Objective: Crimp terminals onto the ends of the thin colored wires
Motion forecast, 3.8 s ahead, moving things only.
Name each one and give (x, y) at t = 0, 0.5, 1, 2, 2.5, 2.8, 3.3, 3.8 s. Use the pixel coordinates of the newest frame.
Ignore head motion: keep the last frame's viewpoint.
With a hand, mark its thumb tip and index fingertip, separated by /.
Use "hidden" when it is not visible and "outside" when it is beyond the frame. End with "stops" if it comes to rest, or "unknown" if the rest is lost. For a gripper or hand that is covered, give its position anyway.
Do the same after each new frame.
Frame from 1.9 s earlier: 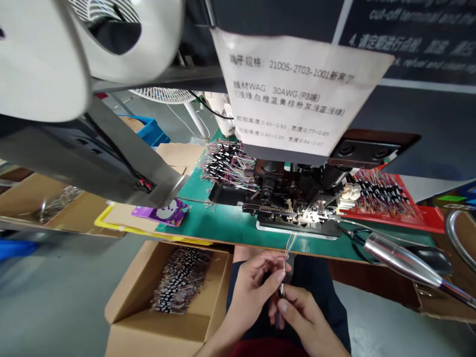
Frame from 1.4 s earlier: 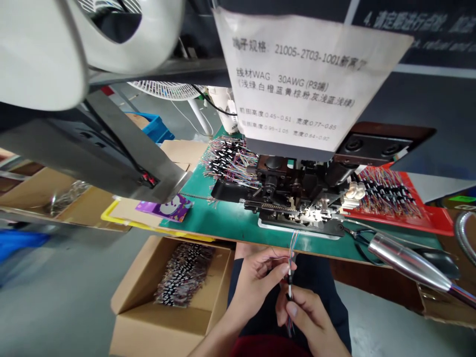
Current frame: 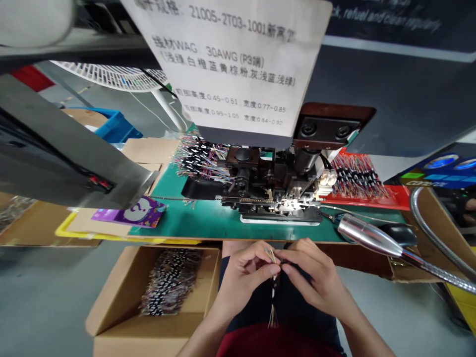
thin colored wire bundle with black sleeve: (274, 281) (264, 278) (271, 284) (273, 271) (278, 255) (280, 251) (278, 242) (279, 235)
left hand: (282, 267)/(275, 269) (276, 260)/(268, 267) (286, 268)/(282, 267) (285, 261)/(275, 266) (285, 258)/(282, 263) (284, 243)/(276, 250) (282, 228)/(276, 239) (281, 222)/(278, 231)
right hand: (285, 266)/(273, 256) (282, 275)/(276, 268) (284, 257)/(281, 261) (279, 260)/(272, 254) (282, 245)/(275, 248) (282, 237)/(274, 229) (282, 220)/(271, 224) (285, 211)/(276, 227)

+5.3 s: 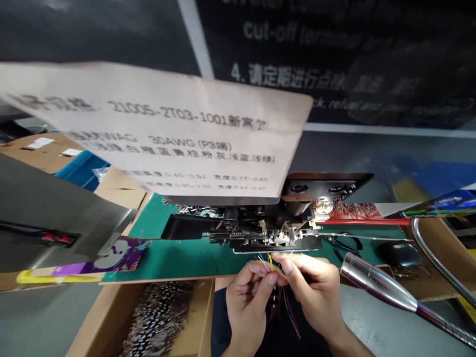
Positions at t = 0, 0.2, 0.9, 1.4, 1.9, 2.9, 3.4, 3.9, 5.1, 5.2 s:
thin colored wire bundle with black sleeve: (276, 283) (277, 287) (277, 286) (279, 293) (279, 313) (274, 319) (273, 316) (277, 308) (280, 297) (278, 295)
black-handled scissors: (341, 244) (341, 244) (341, 244) (344, 245) (336, 308) (318, 326) (317, 323) (366, 253) (350, 242) (350, 242)
left hand: (273, 272)/(272, 279) (272, 280)/(272, 286) (275, 281)/(275, 285) (274, 279)/(272, 288) (273, 296)/(277, 303) (264, 302)/(272, 308) (262, 302)/(269, 307) (270, 288)/(270, 295) (275, 282)/(272, 289) (274, 279)/(270, 286)
right hand: (280, 261)/(269, 260) (280, 269)/(267, 273) (281, 270)/(271, 296) (355, 255)/(345, 241) (323, 309)/(328, 301) (302, 339)/(327, 330) (302, 342)/(330, 333) (358, 255)/(356, 253) (277, 281)/(269, 271) (276, 276)/(267, 273)

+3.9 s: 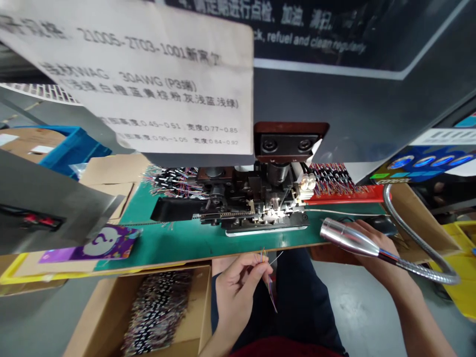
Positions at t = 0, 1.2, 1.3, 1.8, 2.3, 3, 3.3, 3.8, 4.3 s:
thin colored wire bundle with black sleeve: (269, 278) (271, 267) (269, 265) (266, 254) (267, 248) stops
black-handled scissors: (350, 228) (336, 219) stops
left hand: (262, 262)/(262, 268) (267, 256)/(264, 263) (265, 253)/(262, 260) (268, 243)/(262, 254) (263, 238)/(263, 245) stops
right hand: (343, 230)/(341, 230) (267, 252)/(260, 245) (266, 248)/(258, 246) (267, 238)/(255, 235) (268, 230)/(260, 230) (273, 218)/(267, 238) (272, 217)/(267, 239) (266, 226)/(259, 234) (271, 217)/(262, 237)

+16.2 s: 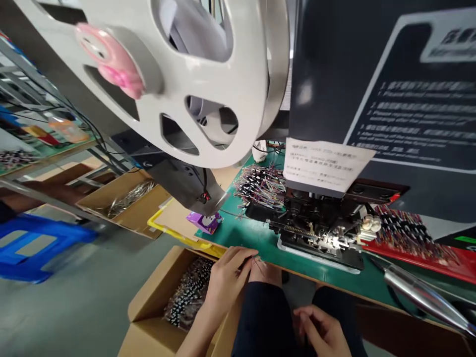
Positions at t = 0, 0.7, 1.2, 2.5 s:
thin colored wire bundle with black sleeve: (257, 264) (306, 290) (307, 292) (312, 311)
left hand: (250, 255)/(257, 252) (299, 282)/(309, 277) (311, 277)/(305, 279) (319, 297)/(316, 303)

